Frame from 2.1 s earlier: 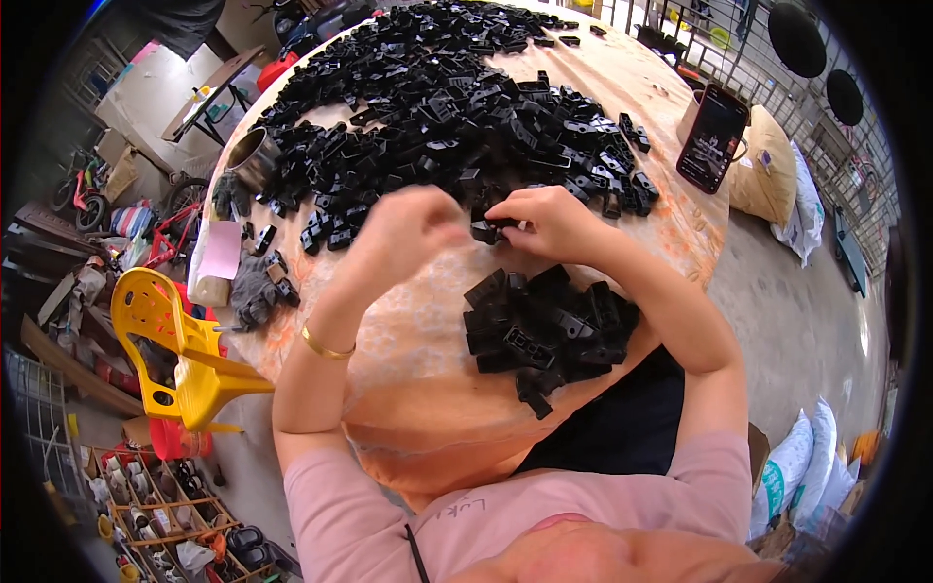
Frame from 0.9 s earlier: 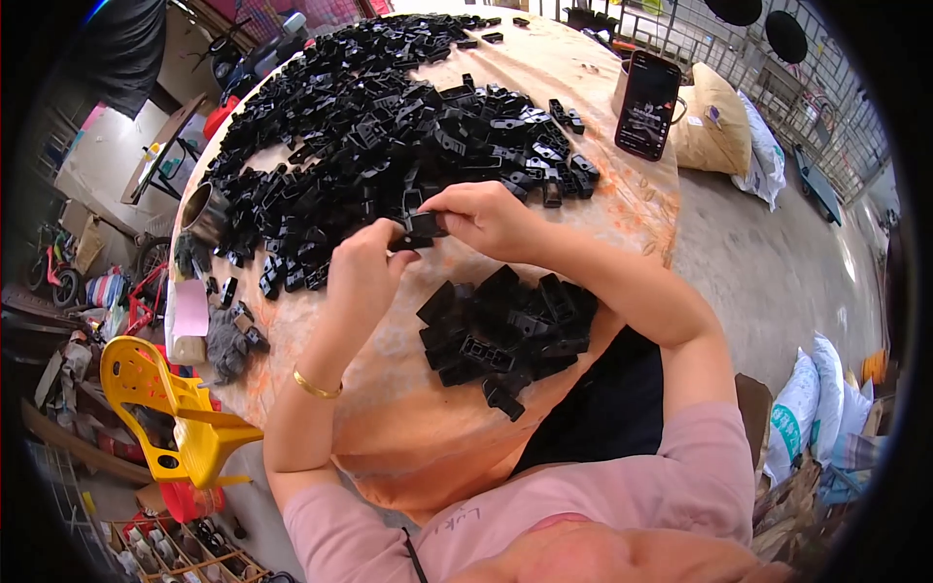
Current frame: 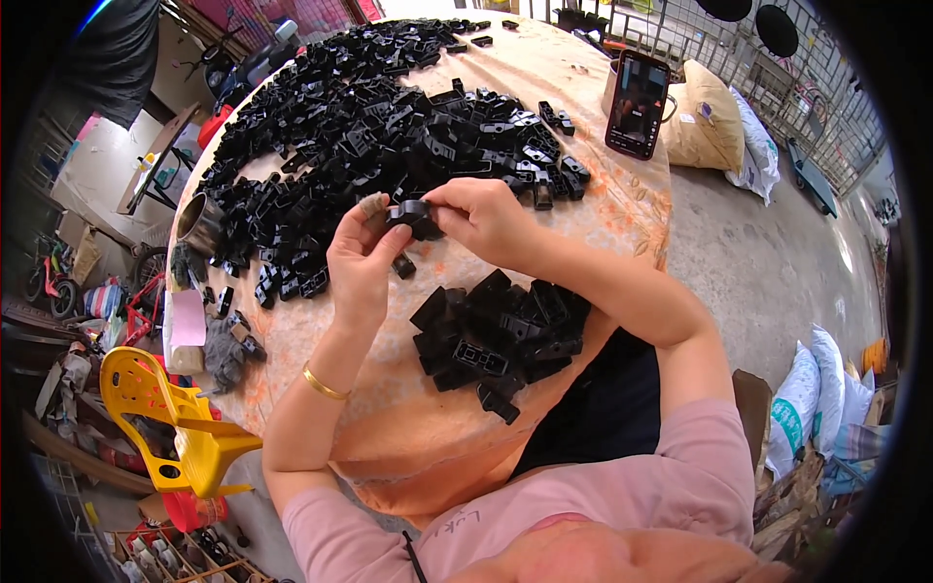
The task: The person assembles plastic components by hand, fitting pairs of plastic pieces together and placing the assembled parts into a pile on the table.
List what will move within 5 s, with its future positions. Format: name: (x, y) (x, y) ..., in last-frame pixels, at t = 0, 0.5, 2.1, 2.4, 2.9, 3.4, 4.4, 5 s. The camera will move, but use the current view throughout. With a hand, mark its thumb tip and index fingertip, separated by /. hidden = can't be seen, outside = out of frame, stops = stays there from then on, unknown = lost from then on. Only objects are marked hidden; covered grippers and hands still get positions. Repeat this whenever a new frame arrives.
black plastic clip piece: (411, 210) (401, 220) (419, 211) (415, 208) (420, 226) (422, 248) hidden hidden
black plastic housing piece: (421, 227) (399, 229) (429, 229) (429, 224) (436, 234) (430, 257) hidden hidden
black plastic housing piece: hidden hidden hidden hidden hidden hidden (428, 192) (423, 225)
left hand: (402, 227)/(386, 198) (412, 223)/(390, 187) (421, 235)/(413, 217) (412, 227)/(403, 206) (418, 230)/(414, 206) (448, 269)/(433, 230) (408, 237)/(408, 212) (406, 231)/(396, 203)
right hand: (440, 211)/(426, 201) (425, 221)/(410, 184) (431, 218)/(420, 190) (427, 210)/(414, 186) (420, 252)/(399, 195) (432, 221)/(415, 212) (430, 195)/(422, 174) (427, 212)/(420, 209)

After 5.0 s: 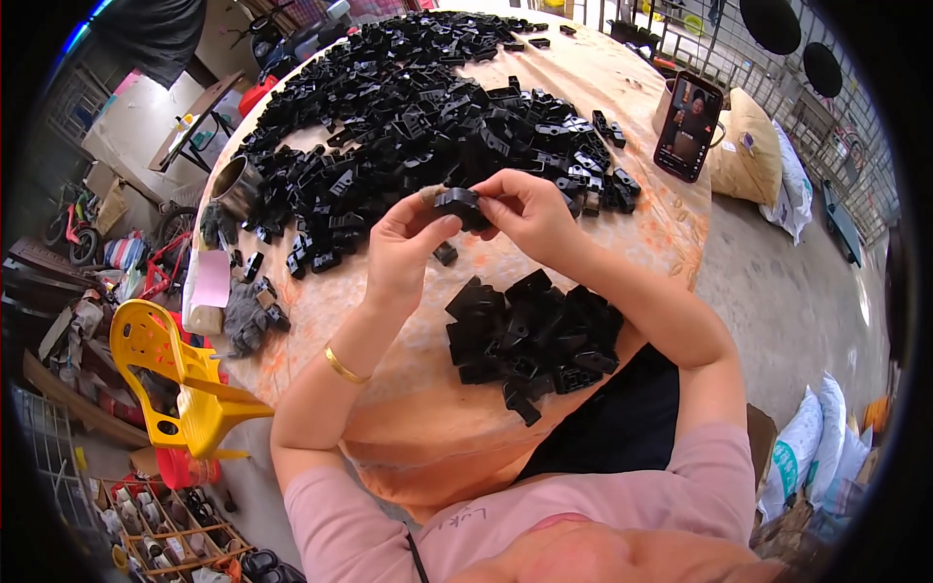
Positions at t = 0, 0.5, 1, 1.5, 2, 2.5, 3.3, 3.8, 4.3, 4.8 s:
black plastic housing piece: (472, 214) (453, 218) (442, 312) stops
black plastic clip piece: (453, 200) (433, 206) hidden hidden hidden hidden hidden hidden hidden hidden
black plastic clip piece: (445, 254) (445, 254) (440, 243) (462, 230) (469, 215) (453, 193) (446, 201) (508, 277) hidden hidden
black plastic housing piece: hidden hidden hidden (439, 210) (441, 215) (443, 199) (466, 207) (511, 283) (521, 271) (521, 271)
black plastic housing piece: hidden hidden hidden hidden hidden hidden hidden hidden (487, 210) (456, 213)
black plastic clip piece: hidden hidden hidden hidden hidden hidden hidden (382, 246) (400, 235) (438, 205)
left hand: (453, 218)/(446, 190) (438, 217)/(434, 181) (372, 238)/(365, 218) (430, 238)/(424, 193) (425, 233)/(424, 218) (448, 211)/(451, 196) (457, 216)/(451, 184) (513, 291)/(502, 241) (398, 248)/(385, 233) (447, 214)/(434, 196)
right hand: (476, 203)/(469, 199) (466, 210)/(448, 181) (458, 264)/(455, 246) (475, 237)/(479, 226) (482, 207)/(489, 199) (464, 214)/(467, 203) (467, 225)/(474, 197) (504, 227)/(465, 201) (478, 219)/(474, 203) (465, 237)/(450, 181)

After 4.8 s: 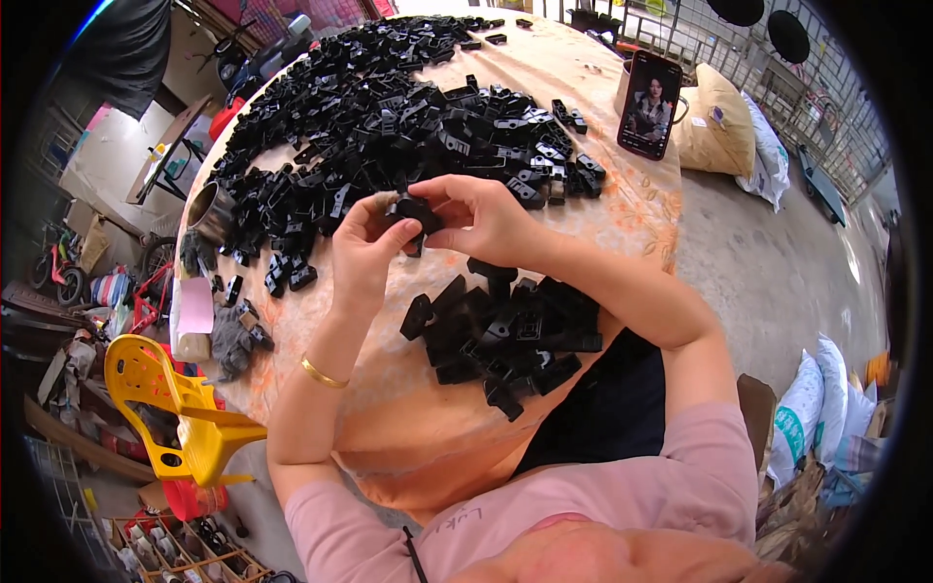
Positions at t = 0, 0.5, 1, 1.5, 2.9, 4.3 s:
black plastic housing piece: (421, 217) (422, 218) (454, 244) (484, 269) hidden hidden
black plastic clip piece: hidden hidden (397, 241) (434, 217) (402, 212) hidden
black plastic housing piece: hidden hidden (358, 243) (373, 232) (416, 220) hidden
left hand: (412, 219)/(398, 204) (411, 223)/(391, 189) (502, 334)/(510, 279) (373, 238)/(368, 220) (413, 227)/(392, 187) (400, 243)/(392, 223)
right hand: (432, 240)/(412, 187) (428, 232)/(417, 188) (437, 258)/(402, 239) (447, 224)/(428, 205) (432, 227)/(409, 198) (450, 240)/(440, 225)

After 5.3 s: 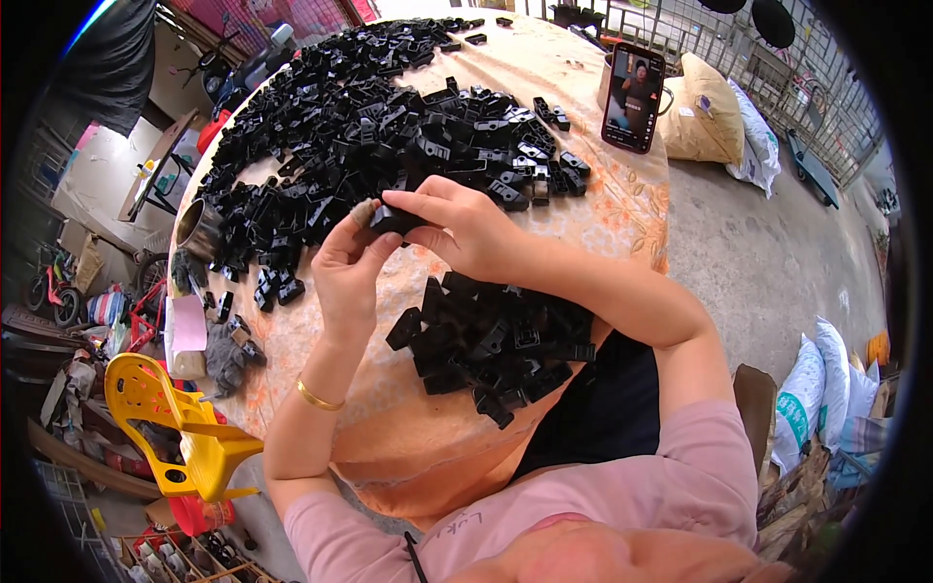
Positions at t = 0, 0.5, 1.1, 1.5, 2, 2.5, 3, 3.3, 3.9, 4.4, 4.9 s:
black plastic clip piece: (385, 217) (399, 238) hidden hidden hidden hidden hidden hidden hidden hidden hidden
black plastic housing piece: (404, 223) (413, 241) (421, 290) (421, 290) (421, 290) (421, 290) (421, 290) hidden hidden hidden hidden
black plastic housing piece: hidden hidden (462, 196) (425, 200) (413, 207) (411, 219) (417, 232) (416, 258) hidden hidden hidden
black plastic clip piece: hidden hidden hidden hidden hidden hidden hidden hidden (467, 167) (432, 210) (414, 247)
black plastic housing piece: hidden hidden hidden hidden hidden hidden hidden hidden hidden (350, 233) (393, 261)
left hand: (393, 234)/(373, 198) (407, 242)/(389, 196) (409, 236)/(405, 209) (401, 220)/(402, 211) (395, 224)/(401, 206) (393, 228)/(390, 208) (410, 237)/(406, 211) (433, 268)/(416, 229) (332, 204)/(327, 196) (347, 250)/(350, 215) (377, 237)/(393, 226)
right hand: (413, 237)/(386, 196) (414, 270)/(419, 242) (475, 207)/(482, 194) (431, 217)/(409, 190) (421, 223)/(404, 188) (420, 231)/(401, 196) (414, 248)/(407, 193) (452, 173)/(451, 137) (460, 178)/(458, 158) (437, 221)/(428, 197) (418, 265)/(390, 242)

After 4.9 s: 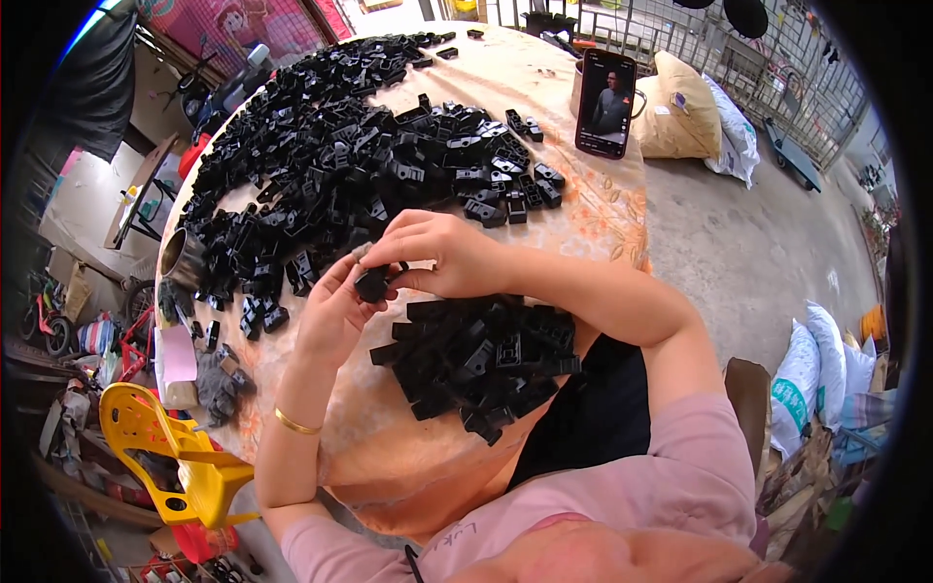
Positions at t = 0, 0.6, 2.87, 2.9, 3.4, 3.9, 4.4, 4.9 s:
black plastic housing piece: (372, 286) (375, 280) hidden hidden (411, 299) (411, 299) (411, 299) hidden
black plastic housing piece: hidden hidden (407, 259) (405, 262) (400, 264) (407, 228) (398, 248) (409, 265)
black plastic clip piece: hidden hidden hidden hidden (389, 272) (370, 254) (375, 265) (384, 265)
left hand: (355, 262)/(370, 249) (355, 274)/(371, 255) (371, 270)/(365, 242) (374, 270)/(371, 242) (386, 282)/(390, 259) (347, 248)/(358, 239) (379, 271)/(377, 250) (397, 287)/(386, 250)
right hand: (396, 288)/(367, 267) (400, 285)/(374, 262) (420, 261)/(400, 250) (422, 263)/(400, 253) (410, 257)/(401, 249) (416, 239)/(396, 213) (400, 245)/(375, 233) (386, 238)/(376, 246)

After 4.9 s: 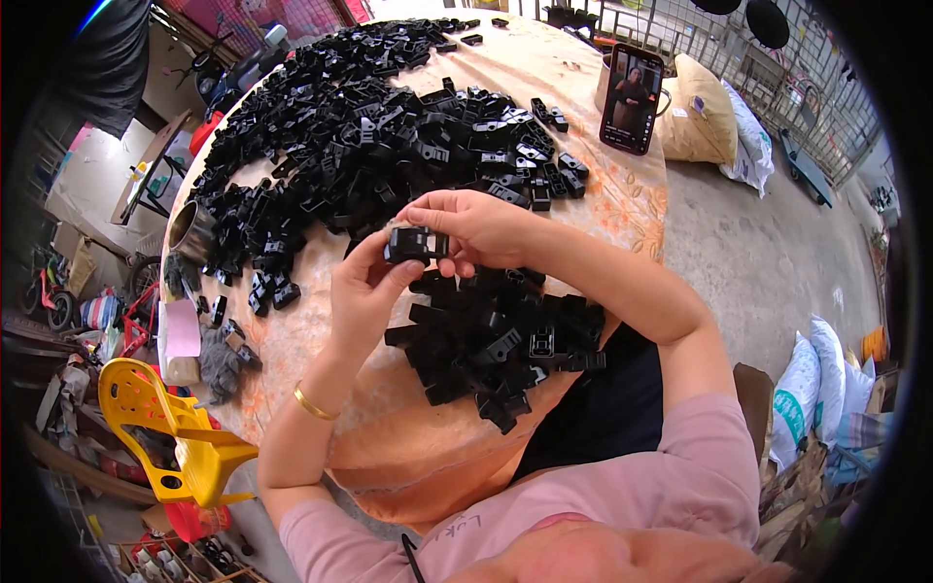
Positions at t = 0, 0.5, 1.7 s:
black plastic clip piece: (405, 243) (414, 264) hidden
left hand: (417, 267)/(407, 229) (434, 280)/(423, 244) (373, 247)/(349, 196)
right hand: (409, 216)/(396, 224) (408, 236)/(398, 243) (427, 245)/(415, 229)

